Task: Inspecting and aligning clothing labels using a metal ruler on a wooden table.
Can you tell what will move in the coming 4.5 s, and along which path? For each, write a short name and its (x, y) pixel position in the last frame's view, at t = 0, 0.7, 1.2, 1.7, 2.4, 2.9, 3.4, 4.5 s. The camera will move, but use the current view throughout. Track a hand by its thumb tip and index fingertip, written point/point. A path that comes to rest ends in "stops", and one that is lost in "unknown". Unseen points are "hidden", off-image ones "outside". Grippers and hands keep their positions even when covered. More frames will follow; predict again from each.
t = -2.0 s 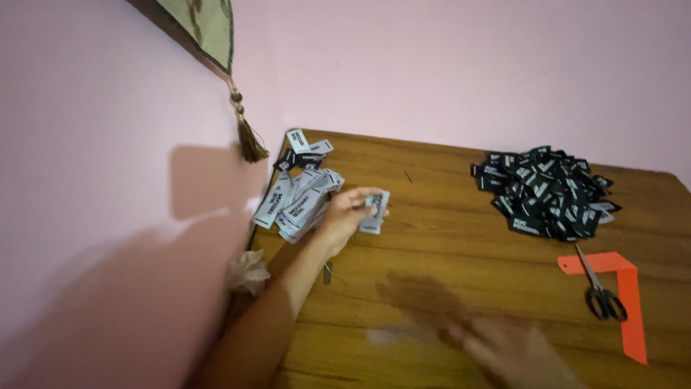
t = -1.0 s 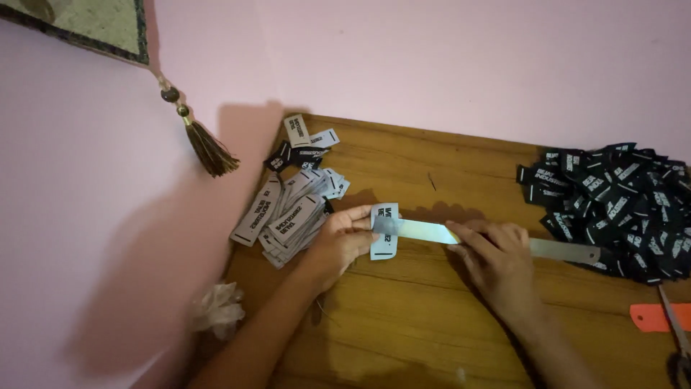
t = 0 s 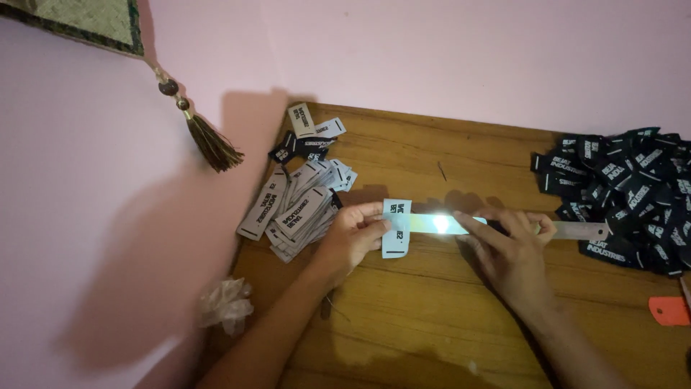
left hand: (390, 224)/(392, 207) (385, 227)/(393, 208) (385, 227)/(392, 209) (385, 227)/(394, 209) (385, 227)/(396, 209) (399, 223)/(402, 214) (401, 231)/(409, 221) (399, 231)/(412, 212)

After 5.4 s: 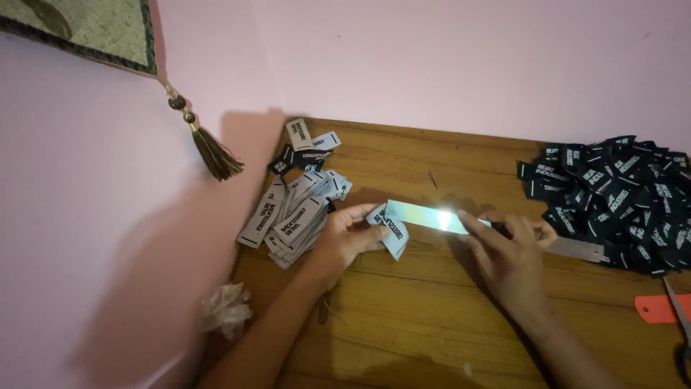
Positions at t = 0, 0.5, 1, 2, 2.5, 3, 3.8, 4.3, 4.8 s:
metal ruler: (492, 230) (498, 236) (481, 239) (485, 235) stops
white printed clothing label: (390, 227) (375, 210) (377, 230) (384, 248) stops
left hand: (393, 233)/(389, 211) (376, 226)/(374, 210) (386, 228)/(376, 219) (388, 235)/(394, 213) (385, 237)/(398, 217) (386, 239)/(400, 207) stops
right hand: (468, 238)/(461, 218) (459, 242)/(459, 219) (454, 243)/(449, 225) stops

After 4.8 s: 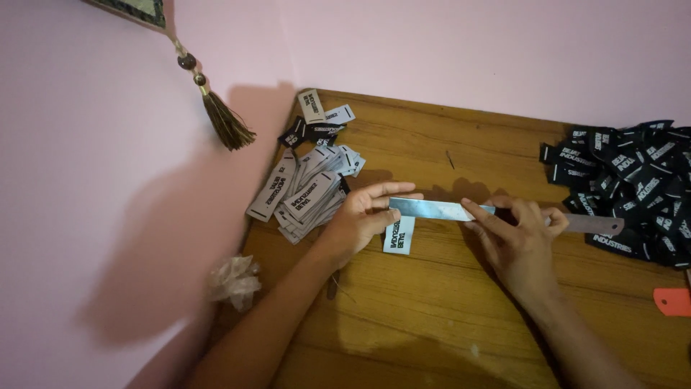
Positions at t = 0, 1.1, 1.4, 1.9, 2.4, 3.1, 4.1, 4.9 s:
white printed clothing label: (399, 229) (397, 219) (395, 219) (395, 218) (395, 219) (393, 213) (411, 206) (413, 210)
left hand: (399, 214)/(415, 182) (390, 192)/(406, 179) (389, 192)/(406, 176) (387, 191)/(404, 175) (388, 193)/(403, 174) (398, 195)/(403, 189) (406, 216)/(416, 202) (404, 205)/(405, 207)
right hand: (473, 222)/(464, 202) (470, 226)/(460, 205) (467, 228)/(458, 210) (466, 229)/(456, 212) (466, 230)/(455, 211) (464, 229)/(456, 210) (463, 227)/(455, 208) (466, 234)/(451, 213)

